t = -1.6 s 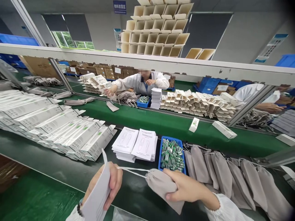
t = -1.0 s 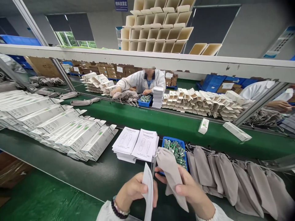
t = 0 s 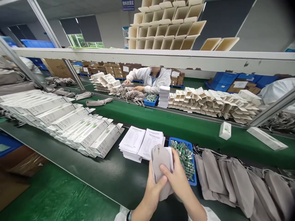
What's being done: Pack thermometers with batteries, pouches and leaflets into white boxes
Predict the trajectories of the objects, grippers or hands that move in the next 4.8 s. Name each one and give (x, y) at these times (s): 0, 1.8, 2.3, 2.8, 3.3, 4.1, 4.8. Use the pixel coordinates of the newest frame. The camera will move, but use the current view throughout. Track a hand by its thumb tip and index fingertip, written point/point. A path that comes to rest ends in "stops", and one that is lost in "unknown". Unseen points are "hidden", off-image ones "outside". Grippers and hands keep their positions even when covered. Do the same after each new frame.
grey drawstring pouch: (162, 169) hidden (215, 156) (189, 159) (175, 170) (169, 172) (165, 174)
white instruction leaflet: (170, 166) hidden (197, 163) (179, 157) (171, 172) hidden hidden
white thermometer box: (107, 141) (148, 177) (169, 180) (170, 176) (169, 178) (163, 180) (165, 176)
left hand: (163, 171)/(154, 155) (129, 187)/(145, 166) (168, 193)/(169, 172) (172, 188)/(171, 163) (173, 189)/(170, 167) (171, 191)/(168, 168) (171, 182)/(164, 169)

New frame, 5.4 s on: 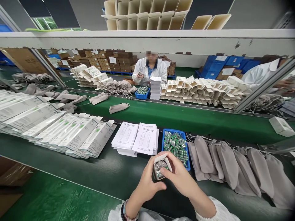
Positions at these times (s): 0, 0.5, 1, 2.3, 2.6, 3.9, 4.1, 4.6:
white thermometer box: (161, 168) (162, 163) (161, 165) (184, 109) (221, 115) stops
grey drawstring pouch: (119, 108) (119, 108) (119, 108) (119, 108) (119, 108) (163, 112) (190, 181) (170, 163)
white instruction leaflet: (125, 136) (125, 136) (125, 136) (125, 136) (125, 136) (135, 165) (161, 175) (170, 182)
left hand: (165, 181)/(162, 156) (161, 165)/(160, 160) (159, 174)/(159, 173) (133, 170)/(137, 169) (125, 139)/(120, 132) (131, 163)/(133, 160) (152, 179)/(165, 168) (163, 181)/(172, 176)
right hand: (161, 166)/(159, 156) (161, 165)/(160, 157) (164, 174)/(158, 166) (186, 112)/(188, 113) (178, 117)/(179, 116) (175, 115)/(171, 109) (189, 153)/(180, 152) (178, 148)/(170, 135)

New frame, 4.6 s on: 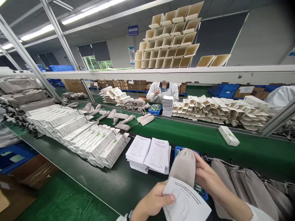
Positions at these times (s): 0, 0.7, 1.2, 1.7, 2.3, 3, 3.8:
grey drawstring pouch: (183, 172) (188, 176) (177, 177) (167, 175) (172, 177) (189, 166) (202, 152)
white instruction leaflet: (184, 204) (172, 177) (171, 181) (166, 182) (168, 191) (189, 182) (192, 167)
white thermometer box: (115, 149) (115, 149) (115, 149) (115, 149) (116, 147) (152, 186) (173, 192)
left hand: (177, 199)/(185, 196) (173, 176)/(171, 166) (182, 188)/(172, 166) (170, 193)/(163, 168) (116, 151)/(115, 143) (146, 190)/(152, 171) (174, 209)/(172, 178)
right hand: (191, 166)/(183, 151) (183, 174)/(185, 156) (179, 177)/(179, 161) (167, 186)/(167, 171) (169, 181)/(171, 170) (192, 171)/(190, 160) (193, 159)/(193, 154)

